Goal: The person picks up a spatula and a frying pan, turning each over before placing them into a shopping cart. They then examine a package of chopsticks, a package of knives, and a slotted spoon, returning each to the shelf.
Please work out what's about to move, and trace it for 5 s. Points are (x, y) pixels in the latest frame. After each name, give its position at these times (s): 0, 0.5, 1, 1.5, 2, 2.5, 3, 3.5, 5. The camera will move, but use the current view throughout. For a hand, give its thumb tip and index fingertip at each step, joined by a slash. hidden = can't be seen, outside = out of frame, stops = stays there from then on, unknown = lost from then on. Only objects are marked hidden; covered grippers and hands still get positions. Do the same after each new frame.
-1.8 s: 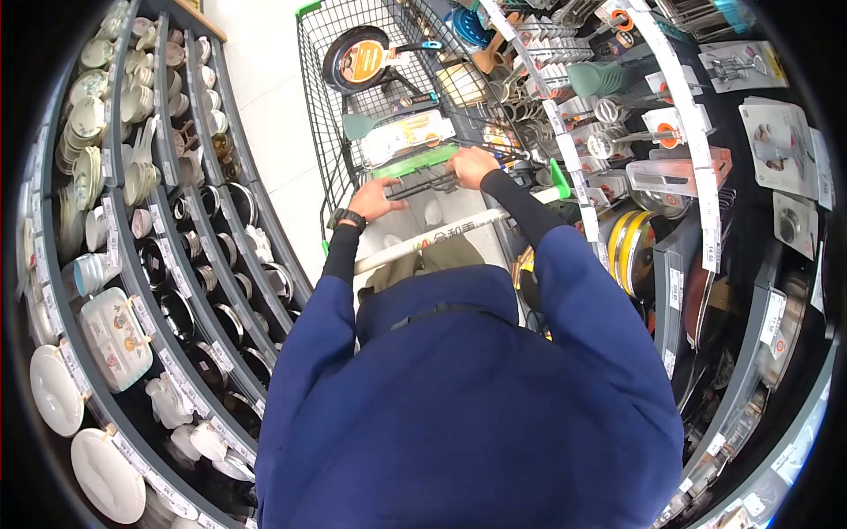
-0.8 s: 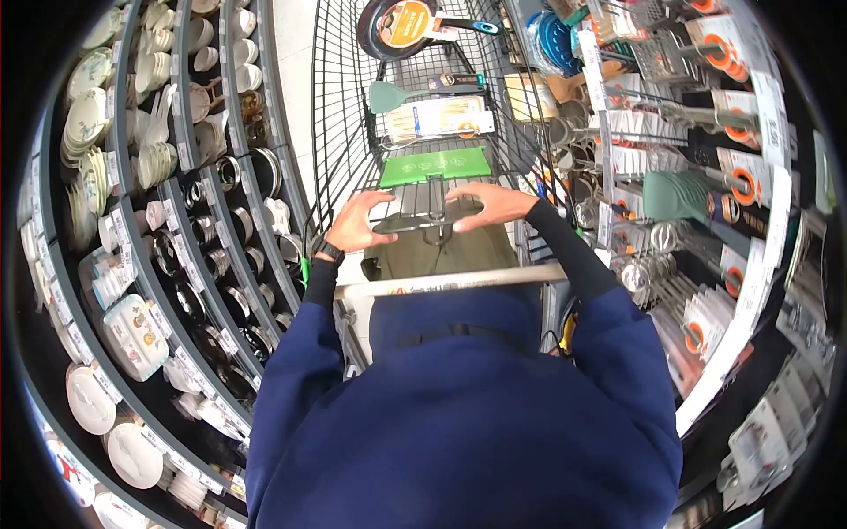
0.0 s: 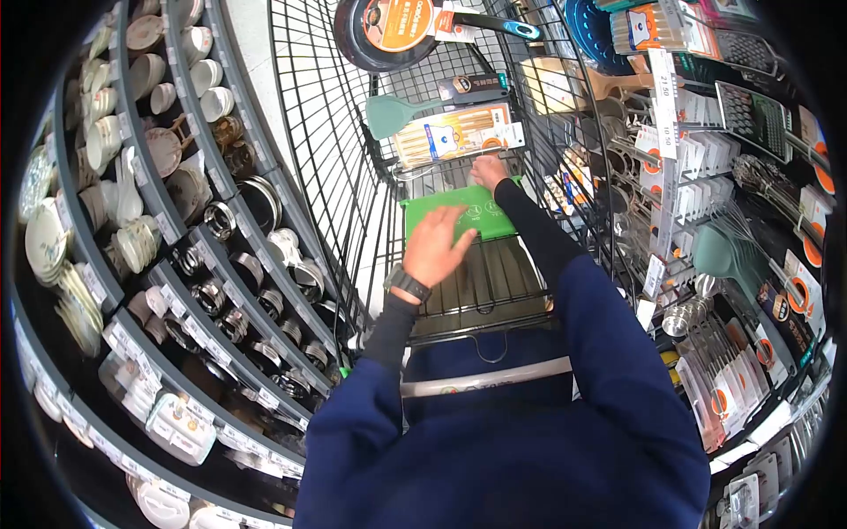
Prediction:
metal whisk on a white and orange card: (447, 167) (448, 167) (443, 170) (507, 179) (715, 277) (760, 333) (775, 342) (769, 323) (766, 257)
left hand: (473, 232)/(463, 207) (447, 226)/(442, 202) (450, 239)/(445, 209) (486, 304)/(499, 266) (725, 342)/(728, 312) (789, 343)/(783, 325) (792, 342)/(790, 329) (788, 321)/(788, 297) (386, 131)/(389, 129)
right hand: (470, 161)/(469, 158) (462, 140)/(461, 142) (450, 155)/(447, 151) (487, 216)/(477, 204) (649, 322)/(663, 307) (757, 356)/(766, 345) (788, 362)/(794, 359) (787, 352)/(791, 350) (431, 186)/(429, 181)

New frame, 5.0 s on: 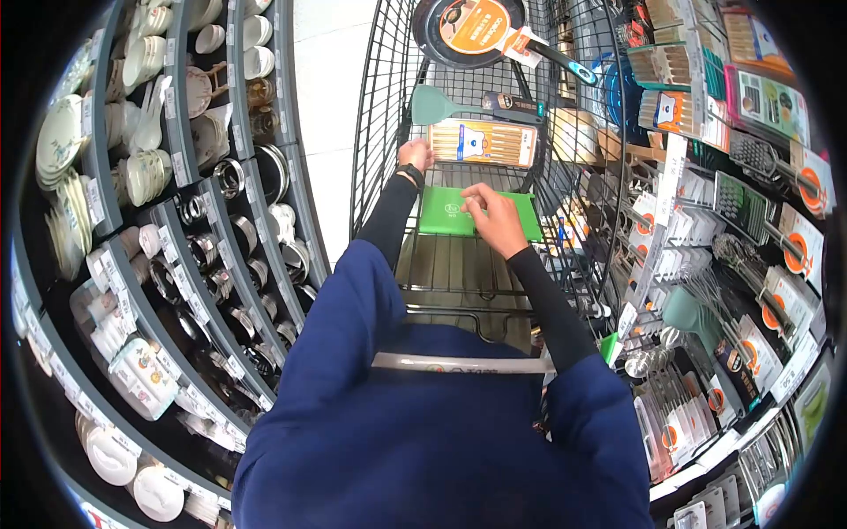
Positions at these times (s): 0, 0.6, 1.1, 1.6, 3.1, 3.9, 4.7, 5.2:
green silicone spatula with rounded head: (466, 110) (469, 107) (474, 111) (482, 145) (680, 370) (691, 383) (693, 365) (702, 343)
left hand: (425, 140)/(426, 139) (422, 116)/(423, 120) (430, 119)/(424, 119) (425, 174)/(418, 166) (695, 409)/(707, 394) (729, 404)/(738, 394) (716, 380)/(723, 370) (677, 337)/(682, 328)
right hand: (469, 201)/(467, 196) (467, 193)/(468, 190) (473, 199)/(472, 195) (522, 214)/(519, 205) (673, 392)/(678, 386) (705, 415)/(710, 411) (706, 404)/(715, 406) (653, 385)/(655, 384)

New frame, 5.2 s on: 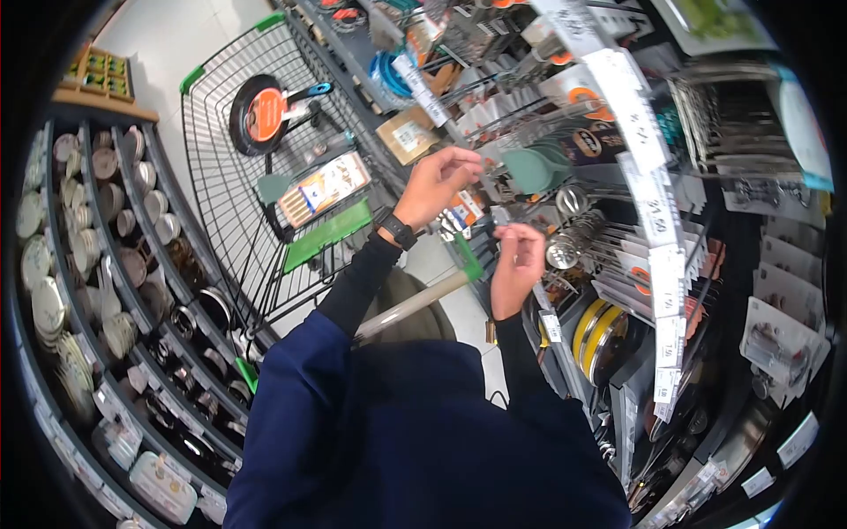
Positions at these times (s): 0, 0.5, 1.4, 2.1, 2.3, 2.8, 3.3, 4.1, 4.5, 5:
green silicone spatula with flat head: (304, 172) (304, 172) (301, 175) (287, 181) (285, 209) (423, 189) (546, 190) (554, 192) (550, 191) (562, 163)
left hand: (470, 168)/(477, 159) (303, 199)/(311, 196) (270, 194)/(269, 194) (258, 207)/(261, 205) (237, 259)/(237, 251) (332, 195)/(317, 162) (560, 223)/(555, 151) (632, 190)/(636, 169) (623, 183)/(627, 165) (537, 192)/(527, 144)
right hand: (507, 232)/(510, 230) (292, 224)/(293, 222) (309, 219)/(310, 217) (303, 194)/(311, 196) (325, 154)/(322, 160) (521, 217)/(516, 206) (564, 232)/(566, 224) (613, 198)/(628, 185) (608, 193)/(631, 182) (575, 249)/(585, 241)

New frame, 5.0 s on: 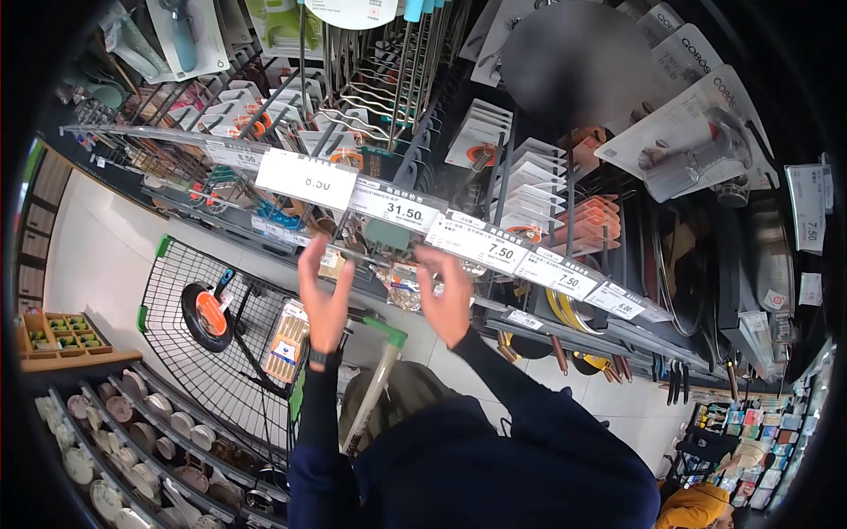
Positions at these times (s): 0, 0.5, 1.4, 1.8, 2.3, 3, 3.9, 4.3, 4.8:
wire shopping cart with green trim: (267, 341) (267, 341) (237, 357) (194, 342) (160, 336) (127, 302) (110, 288) (131, 284) (131, 284)
pack of light wooden chopsticks with bear label: (286, 341) (286, 341) (286, 341) (286, 341) (286, 341) (286, 341) (286, 341) (286, 341) (220, 299)
left hand: (350, 264)/(321, 239) (288, 441)/(263, 432) (238, 444)/(232, 440) (185, 416)/(182, 414) (147, 391)/(144, 389) (118, 351)/(116, 350) (104, 312)/(105, 312) (136, 307)/(141, 308) (166, 323)/(167, 327)
right hand: (422, 272)/(424, 259) (360, 361)/(353, 360) (263, 371)/(247, 352) (208, 353)/(193, 329) (163, 324)/(154, 313) (133, 293)/(131, 280) (121, 293)/(128, 287) (146, 273)/(153, 270) (174, 262)/(177, 261)

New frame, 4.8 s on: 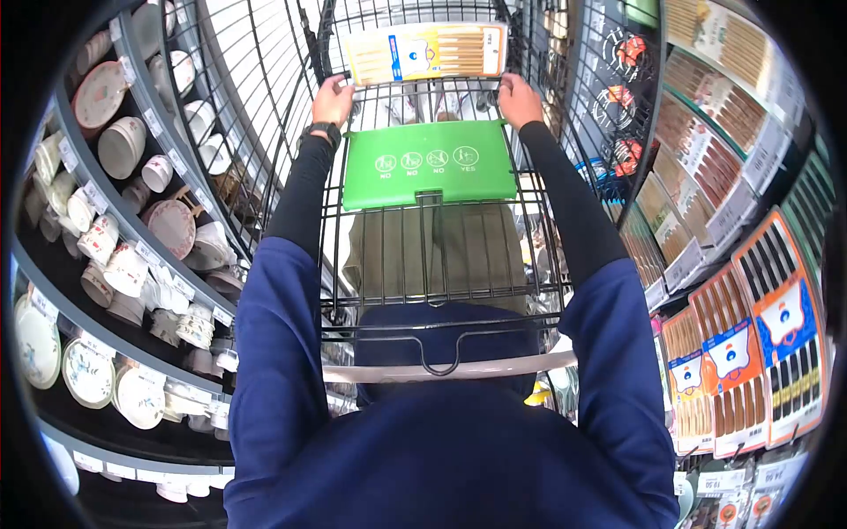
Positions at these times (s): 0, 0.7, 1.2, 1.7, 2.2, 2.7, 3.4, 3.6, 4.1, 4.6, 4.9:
pack of light wooden chopsticks with bear label: (425, 54) (427, 53) (423, 71) (612, 421) (630, 441) (633, 437) (644, 431) (643, 431) (639, 442) (623, 428) (641, 448)
left hand: (349, 87)/(339, 78) (368, 55)/(343, 57) (288, 87)/(303, 74) (467, 404)/(481, 372) (589, 465)/(607, 445) (606, 456)/(648, 468) (621, 436)/(656, 451) (622, 440)/(657, 453) (632, 432)/(667, 441) (614, 423)/(644, 418) (643, 445)/(660, 433)
right hand: (502, 86)/(503, 77) (501, 55)/(511, 52) (535, 114)/(554, 85) (632, 465)/(653, 448) (624, 458)/(637, 446) (620, 446)/(631, 434) (629, 444)/(638, 436) (625, 442)/(637, 434) (613, 466)/(624, 456) (620, 448)/(625, 443) (645, 473)/(652, 467)

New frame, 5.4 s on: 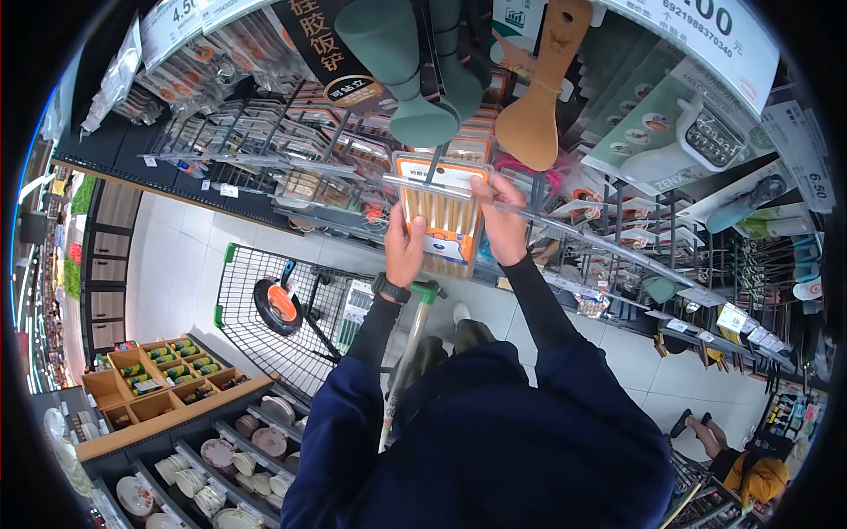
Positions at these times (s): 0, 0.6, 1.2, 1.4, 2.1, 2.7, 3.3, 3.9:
wire shopping cart with green trim: (328, 324) (328, 324) (328, 324) (328, 324) (334, 335) (297, 330) (266, 323) (246, 305)
pack of light wooden chopsticks with bear label: (439, 218) (442, 201) (450, 184) (450, 184) (450, 184) (450, 184) (450, 184) hidden
left hand: (418, 216)/(413, 199) (424, 205)/(422, 193) (416, 248)/(407, 227) (391, 293)/(381, 274) (376, 403)/(337, 388) (320, 391)/(294, 376) (275, 364)/(257, 354) (250, 342)/(244, 333)
right hand: (472, 178)/(464, 174) (476, 195)/(472, 193) (468, 256)/(466, 250) (416, 302)/(412, 297) (365, 350)/(357, 344) (317, 343)/(313, 342) (275, 318)/(268, 313) (256, 300)/(259, 297)

